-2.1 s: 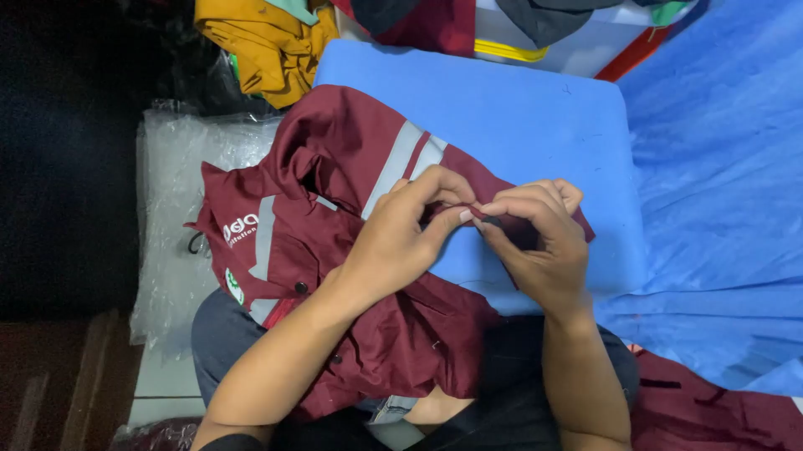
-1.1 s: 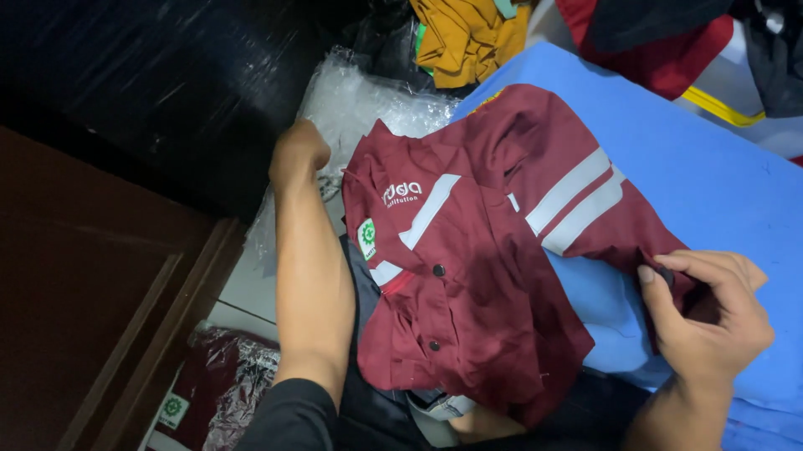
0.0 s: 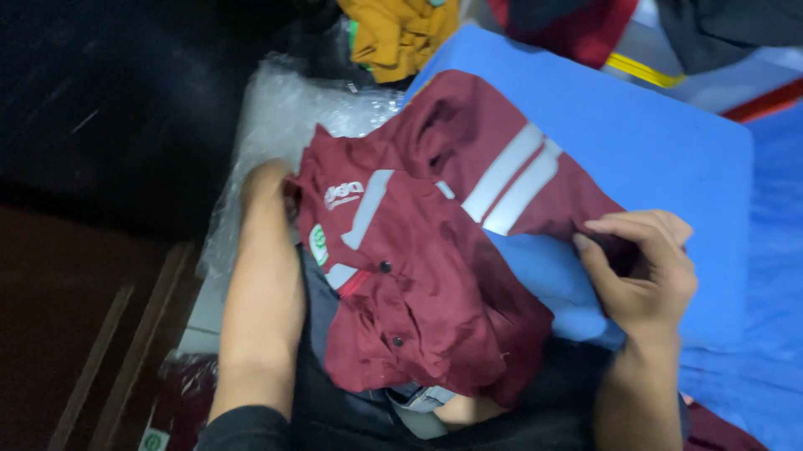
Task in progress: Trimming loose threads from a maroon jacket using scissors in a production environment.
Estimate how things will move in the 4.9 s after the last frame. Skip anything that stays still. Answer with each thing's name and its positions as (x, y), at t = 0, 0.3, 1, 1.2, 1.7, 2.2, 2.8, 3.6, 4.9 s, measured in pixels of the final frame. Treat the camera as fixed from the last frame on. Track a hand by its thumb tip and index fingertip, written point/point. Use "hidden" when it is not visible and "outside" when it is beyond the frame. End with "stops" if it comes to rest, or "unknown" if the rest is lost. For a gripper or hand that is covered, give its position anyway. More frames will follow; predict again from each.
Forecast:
maroon jacket with reflective stripes: (437, 232) (453, 233) (480, 229) (494, 249) (496, 215) (497, 224) (501, 231) (496, 229) (493, 226)
small black-handled scissors: hidden hidden (258, 122) (518, 231) (586, 266) (592, 259) (606, 253) (680, 289) (650, 267)
left hand: (296, 118)/(278, 114) (302, 205)/(299, 206) (285, 124)/(268, 131) (582, 227)/(563, 211) (632, 274)/(629, 280) (642, 262)/(641, 247) (635, 264)/(640, 252) (632, 273)/(624, 261) (630, 260)/(636, 244)
right hand: (579, 229)/(593, 231) (583, 229)/(596, 220) (596, 247)/(619, 233) (607, 248)/(658, 245) (648, 262)/(628, 268) (612, 260)/(625, 260) (669, 283)/(648, 258) (699, 310)/(725, 275) (688, 270)/(679, 257)

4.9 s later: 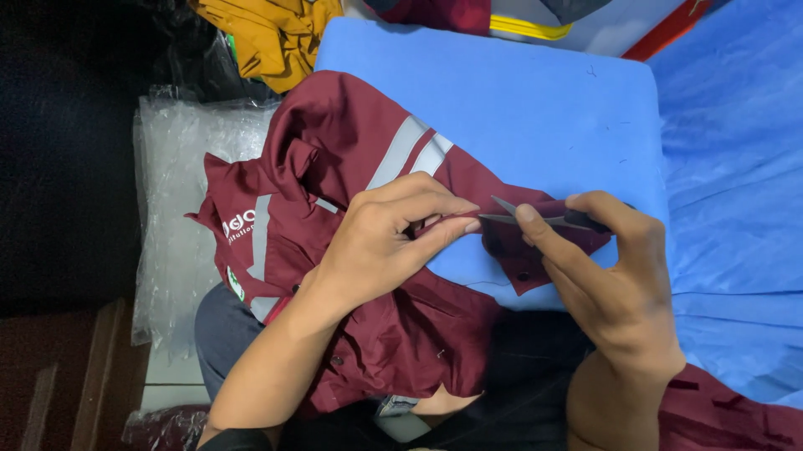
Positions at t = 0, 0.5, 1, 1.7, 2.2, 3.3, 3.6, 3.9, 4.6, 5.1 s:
small black-handled scissors: (537, 219) (537, 217) (537, 218) (523, 209) (516, 208) (522, 230) (520, 232) (520, 229) (520, 229) (534, 217)
right hand: (547, 220)/(525, 211) (543, 226)/(524, 211) (542, 228)/(521, 210) (529, 217)/(508, 205) (543, 211)/(523, 191) (548, 246)/(532, 214) (550, 251)/(532, 218) (550, 239)/(532, 214) (552, 237)/(531, 213) (557, 227)/(544, 205)

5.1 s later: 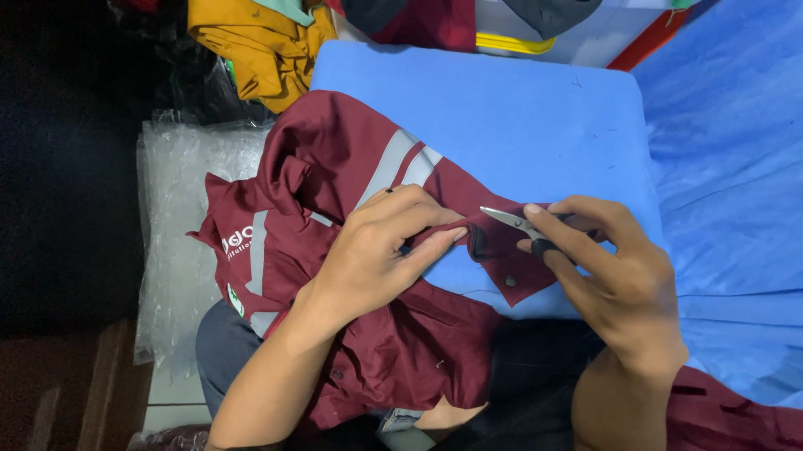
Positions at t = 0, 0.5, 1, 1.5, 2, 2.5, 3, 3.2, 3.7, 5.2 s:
maroon jacket with reflective stripes: (324, 241) (323, 242) (322, 241) (322, 242) (322, 242) (366, 291) (378, 284) (379, 284) (377, 277) (334, 247)
small black-handled scissors: (524, 225) (514, 233) (514, 227) (516, 229) (514, 228) (571, 169) (564, 174) stops
left hand: (462, 236)/(465, 224) (461, 235)/(464, 223) (461, 235)/(462, 226) (458, 231)/(463, 219) (458, 230)/(459, 219) (408, 187)/(416, 182) (408, 184)/(411, 183) (408, 184)/(411, 184) (395, 179)/(398, 182) (463, 223)/(470, 212)
right hand: (548, 234)/(533, 213) (547, 242)/(525, 219) (546, 220)/(525, 214) (548, 228)/(529, 215) (549, 226)/(525, 214) (550, 186)/(595, 156) (575, 189)/(572, 164) (583, 195)/(568, 181) (476, 232)/(490, 201) (484, 216)/(485, 204)

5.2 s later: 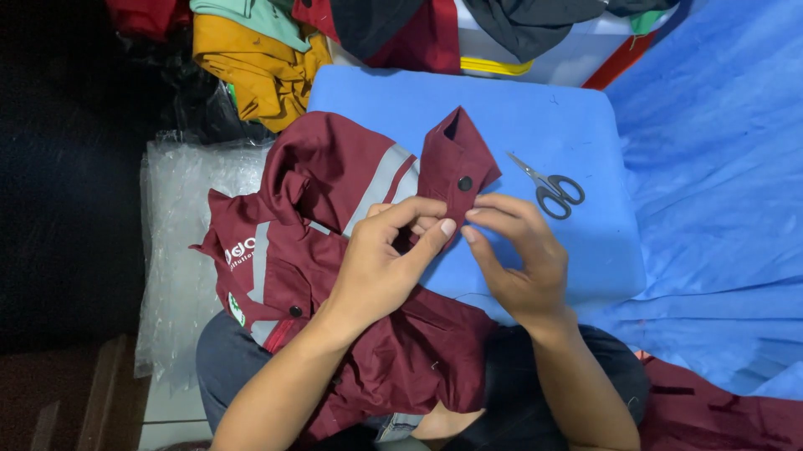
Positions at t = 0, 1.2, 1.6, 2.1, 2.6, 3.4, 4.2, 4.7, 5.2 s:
maroon jacket with reflective stripes: (333, 251) (330, 251) (331, 250) (329, 249) (311, 250) (319, 249) (320, 248) (321, 248) (315, 248)
small black-handled scissors: (543, 182) (543, 182) (545, 187) (551, 197) (568, 188) (520, 228) (492, 241) (487, 237) (493, 244)
left hand: (451, 226)/(457, 216) (450, 231)/(462, 227) (455, 233)/(456, 231) (447, 237)/(453, 240) (405, 196)/(404, 204) (440, 222)/(442, 230) (440, 225)/(450, 222) (443, 230)/(452, 225) (433, 220)/(442, 215)
right hand: (469, 219)/(470, 208) (553, 187)/(558, 187) (549, 207)/(562, 193) (561, 223)/(567, 212) (577, 212)/(594, 193) (534, 263)/(556, 250) (504, 274)/(522, 267) (502, 266)/(515, 256) (504, 270)/(520, 254)

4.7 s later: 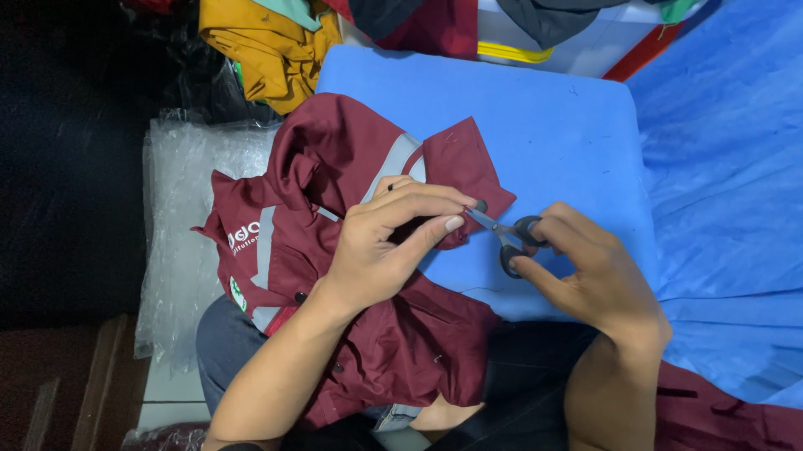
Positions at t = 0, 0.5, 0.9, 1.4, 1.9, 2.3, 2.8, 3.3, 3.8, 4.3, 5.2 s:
small black-handled scissors: (499, 231) (505, 238) (500, 231) (499, 263) (505, 236) (501, 234) (502, 230) (504, 229) (500, 229) (499, 228) (496, 235)
left hand: (456, 222)/(466, 217) (447, 211)/(457, 206) (451, 212)/(461, 210) (450, 211)/(461, 212) (450, 211)/(461, 212) (446, 209)/(456, 207) (441, 205)/(450, 199) (444, 209)/(454, 201) (443, 208)/(452, 202) (435, 200)/(448, 198) (445, 212)/(453, 204)
right hand: (513, 261)/(527, 251) (516, 265)/(533, 250) (512, 261)/(533, 249) (510, 275)/(530, 264) (518, 260)/(541, 257) (519, 259)/(549, 260) (516, 255)/(545, 257) (518, 254)/(547, 258) (511, 256)/(538, 253) (510, 256)/(536, 255) (511, 261)/(541, 266)

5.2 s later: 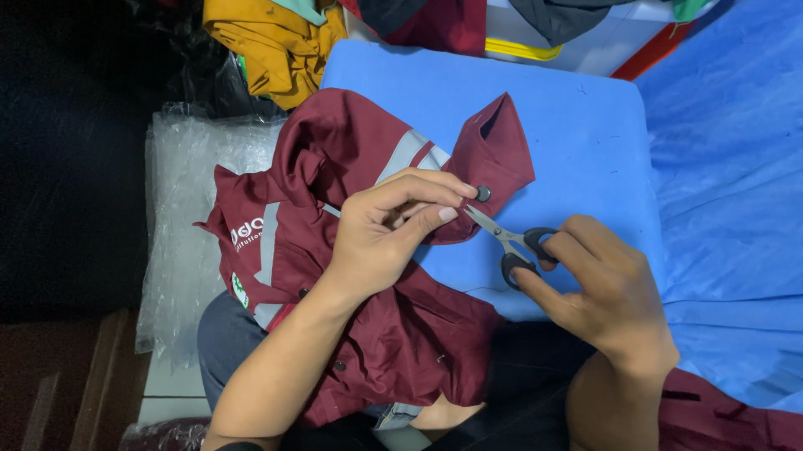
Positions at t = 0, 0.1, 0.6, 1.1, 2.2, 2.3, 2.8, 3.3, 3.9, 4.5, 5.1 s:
maroon jacket with reflective stripes: (327, 232) (327, 232) (326, 232) (329, 232) (317, 234) (316, 234) (319, 234) (334, 236) (344, 236) (348, 236) (338, 237)
small black-handled scissors: (503, 236) (503, 236) (510, 243) (510, 235) (505, 220) (512, 214) (548, 181) (549, 188) stops
left hand: (453, 211)/(460, 204) (452, 210)/(461, 205) (451, 211)/(459, 203) (449, 207)/(465, 204) (436, 192)/(438, 178) (441, 196)/(439, 179) (441, 198)/(439, 192) (455, 213)/(428, 220) (483, 227)/(491, 194) (476, 222)/(489, 197) (450, 199)/(457, 199)
right hand: (517, 262)/(547, 267) (517, 262)/(548, 265) (522, 259)/(547, 260) (522, 260)/(557, 266) (521, 240)/(548, 246) (523, 235)/(552, 241) (552, 210)/(572, 197) (541, 214)/(562, 171) (497, 230)/(519, 212) (469, 231)/(474, 208) (467, 229)/(485, 185)

